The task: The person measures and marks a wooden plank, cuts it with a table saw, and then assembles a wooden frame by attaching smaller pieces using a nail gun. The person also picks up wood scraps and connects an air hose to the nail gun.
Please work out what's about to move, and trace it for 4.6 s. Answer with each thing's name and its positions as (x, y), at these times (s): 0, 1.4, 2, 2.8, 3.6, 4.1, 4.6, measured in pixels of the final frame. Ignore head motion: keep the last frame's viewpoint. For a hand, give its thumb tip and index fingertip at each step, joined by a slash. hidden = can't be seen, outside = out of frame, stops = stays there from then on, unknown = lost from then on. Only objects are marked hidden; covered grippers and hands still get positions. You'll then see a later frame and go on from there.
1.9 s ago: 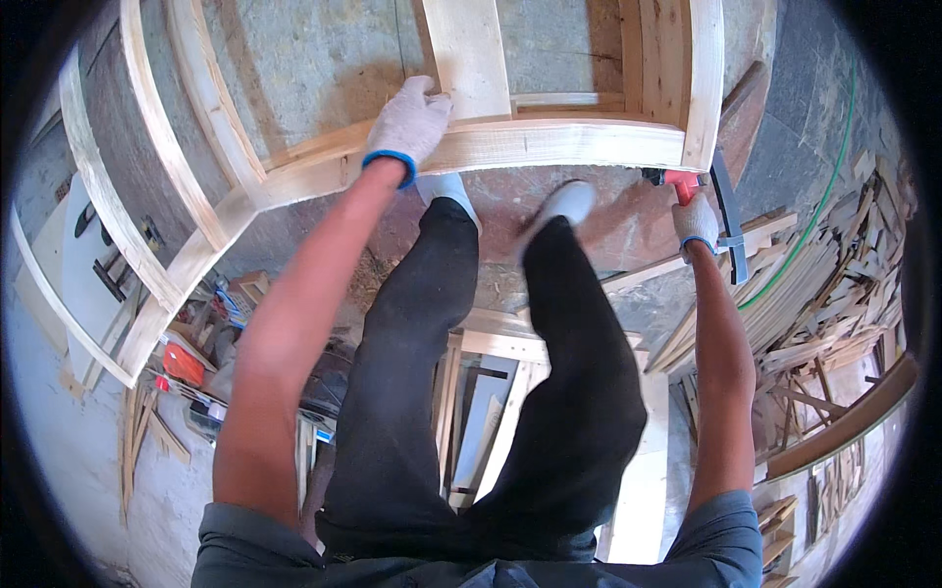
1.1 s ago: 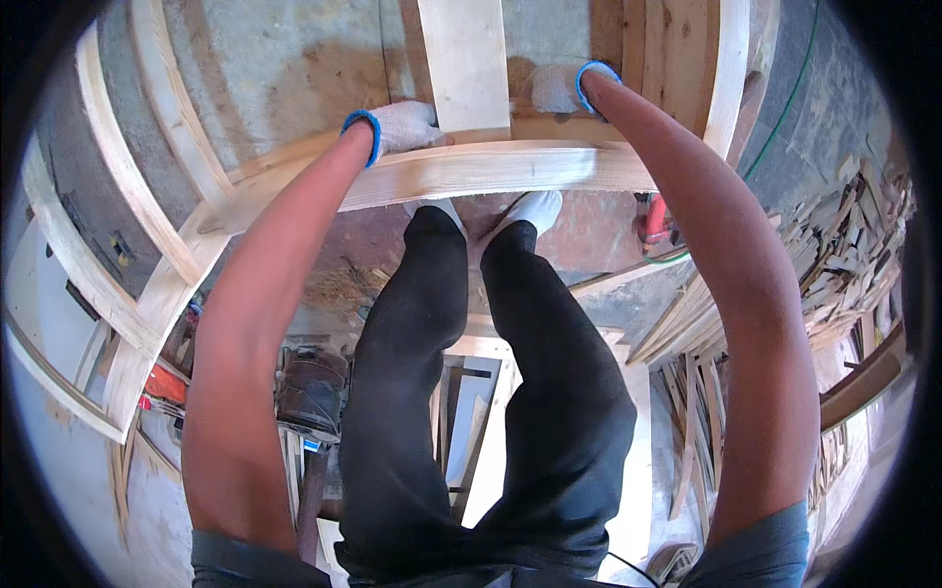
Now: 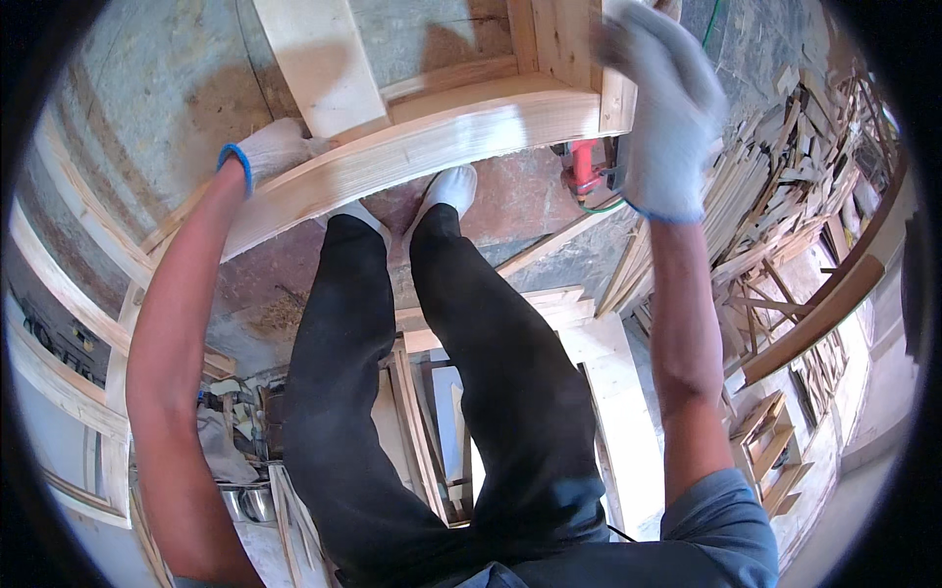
red pneumatic nail gun: (586, 165) (684, 283) (700, 459) (598, 485) (619, 439) (582, 416) (504, 402)
left hand: (328, 148)/(319, 145) (488, 303)/(488, 300) (867, 160)/(835, 193) (98, 518)/(117, 540) unknown
right hand: (633, 40)/(620, 15) (661, 347)/(672, 310) (693, 502)/(677, 507) (596, 518)/(590, 520) (657, 470)/(641, 481) (630, 446)/(616, 458) (561, 423)/(550, 434)

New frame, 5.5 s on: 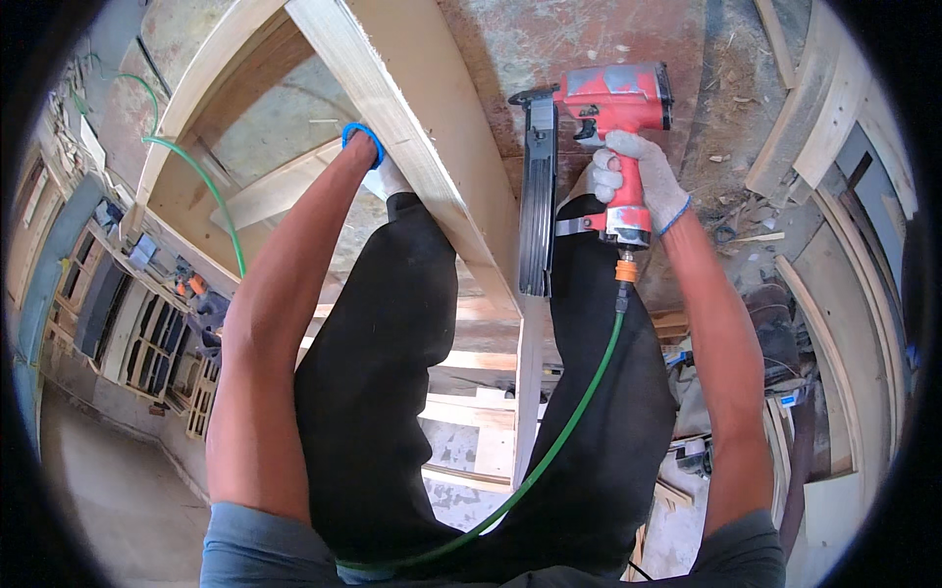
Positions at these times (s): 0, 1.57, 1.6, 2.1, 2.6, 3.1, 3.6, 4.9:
red pneumatic nail gun: (601, 140) (577, 157) (577, 157) (562, 151) (570, 158) (575, 169) (579, 167) (717, 101)
left hand: (419, 111)/(413, 98) (407, 121)/(411, 98) (407, 121)/(411, 98) (366, 85)/(363, 72) (367, 91)/(365, 74) (366, 96)/(366, 80) (365, 101)/(367, 89) outside
right hand: (612, 135)/(606, 147) (587, 154)/(585, 164) (588, 157)/(590, 168) (576, 152)/(569, 161) (582, 164)/(580, 174) (586, 170)/(586, 181) (588, 166)/(558, 173) outside

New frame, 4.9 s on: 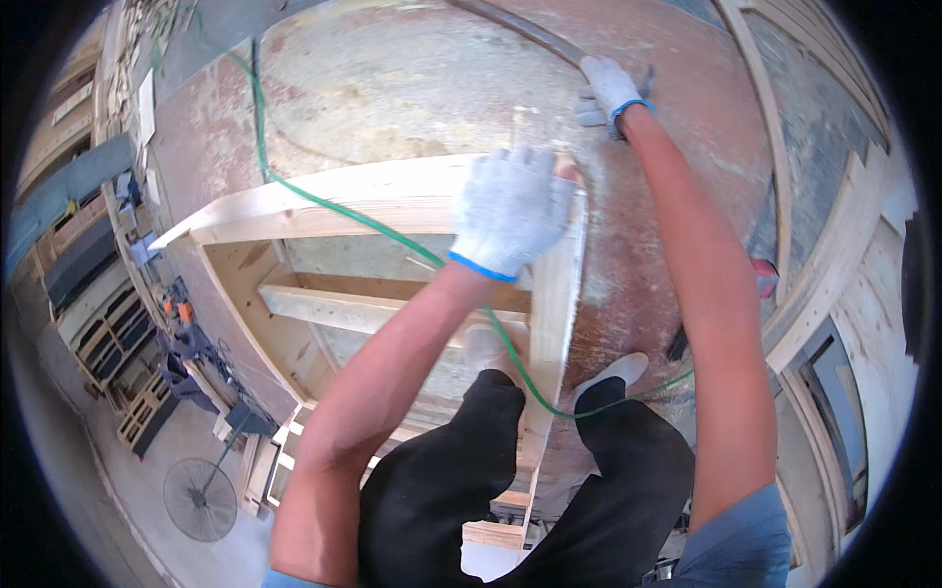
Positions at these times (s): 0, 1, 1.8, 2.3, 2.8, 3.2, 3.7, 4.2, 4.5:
wooden-handled claw hammer: (552, 41) (628, 372) (596, 376) (581, 374) (604, 395) (602, 398) (562, 411) (611, 400) (587, 383)
left hand: (563, 171)/(548, 172) (512, 244)/(523, 219) (476, 323)/(470, 317) (473, 337)/(467, 333) (471, 335)/(470, 335) (474, 338)/(470, 341) (468, 335)/(469, 342) (473, 344)/(469, 336) (485, 350)/(480, 341)
right hand: (582, 58)/(580, 73) (594, 379)/(590, 386) (567, 384)/(563, 389) (558, 391)/(557, 397) (574, 407)/(569, 414) (567, 413)/(561, 416) (541, 426)/(545, 431) (577, 393)/(574, 401) (549, 394)/(543, 396)

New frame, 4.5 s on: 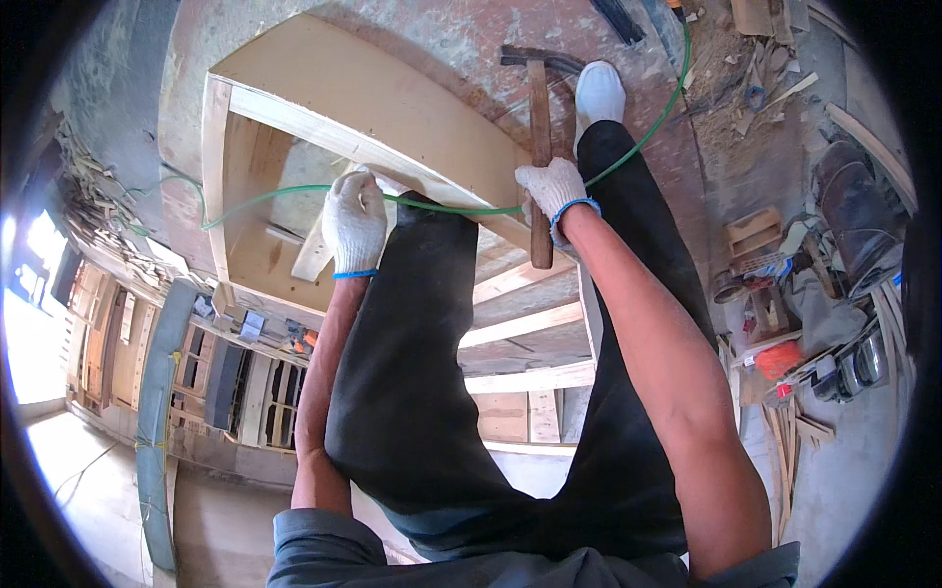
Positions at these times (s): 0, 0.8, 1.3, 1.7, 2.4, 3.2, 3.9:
red pneumatic nail gun: (633, 12) (633, 12) outside outside (540, 21) (498, 93) (556, 63)
left hand: (368, 181)/(369, 177) (373, 152)/(409, 136) (389, 158)/(416, 149) (406, 207)/(410, 202) (425, 213)/(427, 217) (438, 200)/(430, 215) (444, 214)/(439, 214)
right hand: (518, 175)/(532, 182) (627, 15)/(635, 30) outside outside (578, 22)/(572, 45) (518, 82)/(518, 102) (624, 26)/(639, 63)

